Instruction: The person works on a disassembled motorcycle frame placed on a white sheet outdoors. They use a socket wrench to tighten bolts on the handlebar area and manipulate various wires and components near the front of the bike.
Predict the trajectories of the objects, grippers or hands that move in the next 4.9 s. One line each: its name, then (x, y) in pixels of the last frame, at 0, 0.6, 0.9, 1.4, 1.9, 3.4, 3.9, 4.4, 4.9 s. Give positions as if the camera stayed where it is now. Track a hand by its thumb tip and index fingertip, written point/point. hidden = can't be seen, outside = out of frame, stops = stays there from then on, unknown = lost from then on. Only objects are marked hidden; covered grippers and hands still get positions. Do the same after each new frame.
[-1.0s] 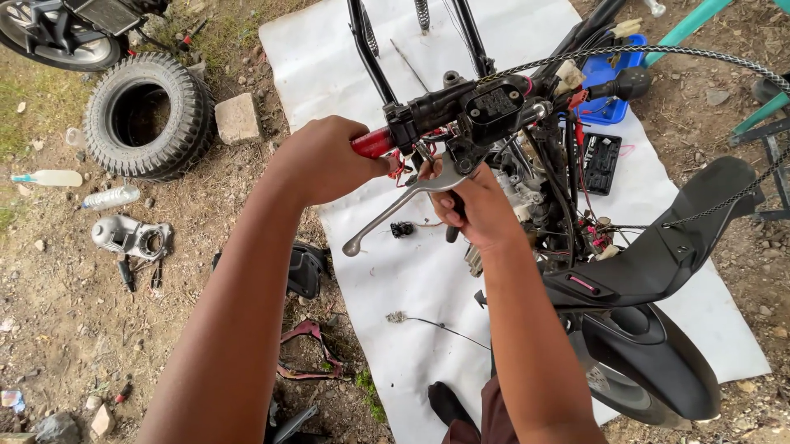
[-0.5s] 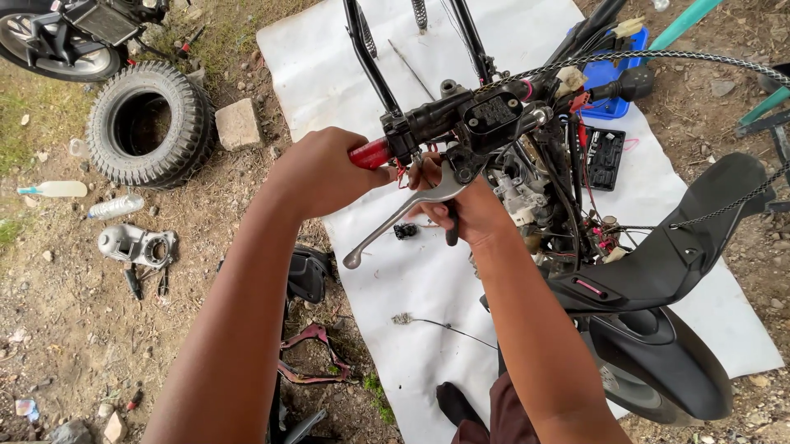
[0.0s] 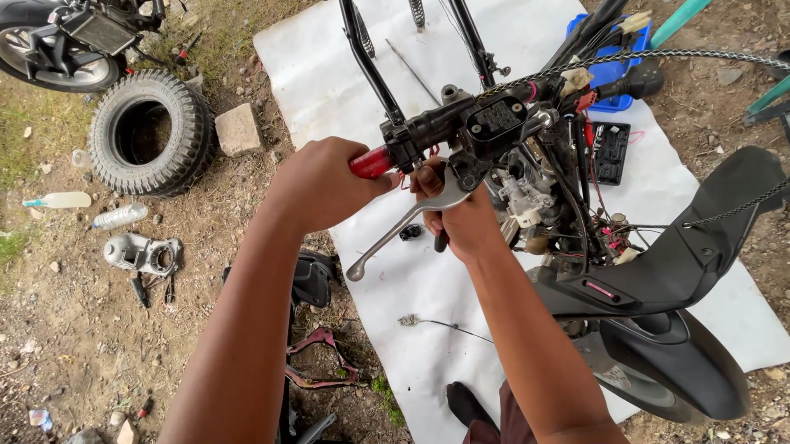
black-handled ratchet wrench: (442, 234) (428, 237) (420, 238) (431, 237) (442, 236) (431, 239) (434, 236) (457, 357) outside
silver socket extension bar: hidden hidden hidden (423, 169) (421, 166) hidden (419, 164) (443, 314) (526, 404)
left hand: (395, 185)/(367, 183) (402, 184)/(366, 183) (400, 184)/(365, 185) (400, 186)/(364, 182) (402, 186)/(359, 186) (399, 185)/(359, 186) (398, 184)/(357, 186) (380, 169)/(353, 169) (363, 143)/(357, 164)
right hand: (423, 178)/(423, 177) (428, 177)/(429, 164) (428, 177)/(419, 177) (429, 180)/(426, 167) (429, 184)/(428, 170) (430, 171)/(425, 174) (439, 155)/(424, 166) (450, 309)/(436, 316) (529, 406)/(521, 413)

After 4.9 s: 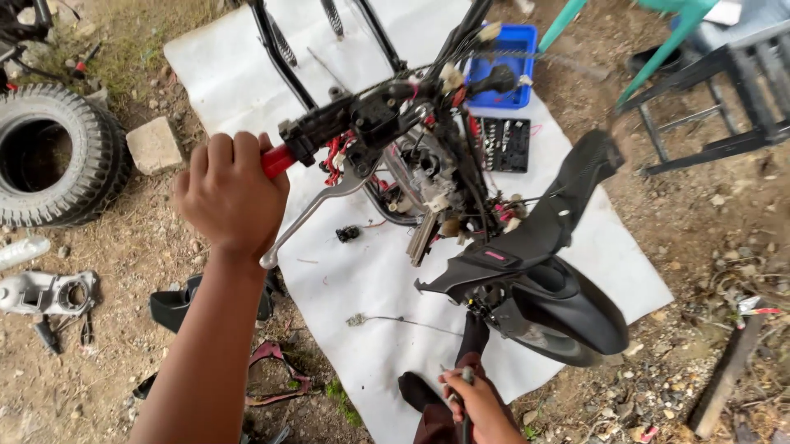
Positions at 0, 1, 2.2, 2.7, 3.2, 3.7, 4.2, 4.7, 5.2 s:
black-handled ratchet wrench: (467, 413) outside outside outside outside outside outside outside outside
silver socket extension bar: (447, 375) (501, 418) outside outside outside outside outside outside (758, 174)
left hand: (256, 144)/(252, 163) outside/(340, 428) outside outside/(667, 414) (725, 436)/(698, 399) outside outside outside (719, 190)/(719, 189)
right hand: (449, 376)/(444, 384) (509, 425)/(495, 424) outside outside outside outside outside outside outside/(788, 150)

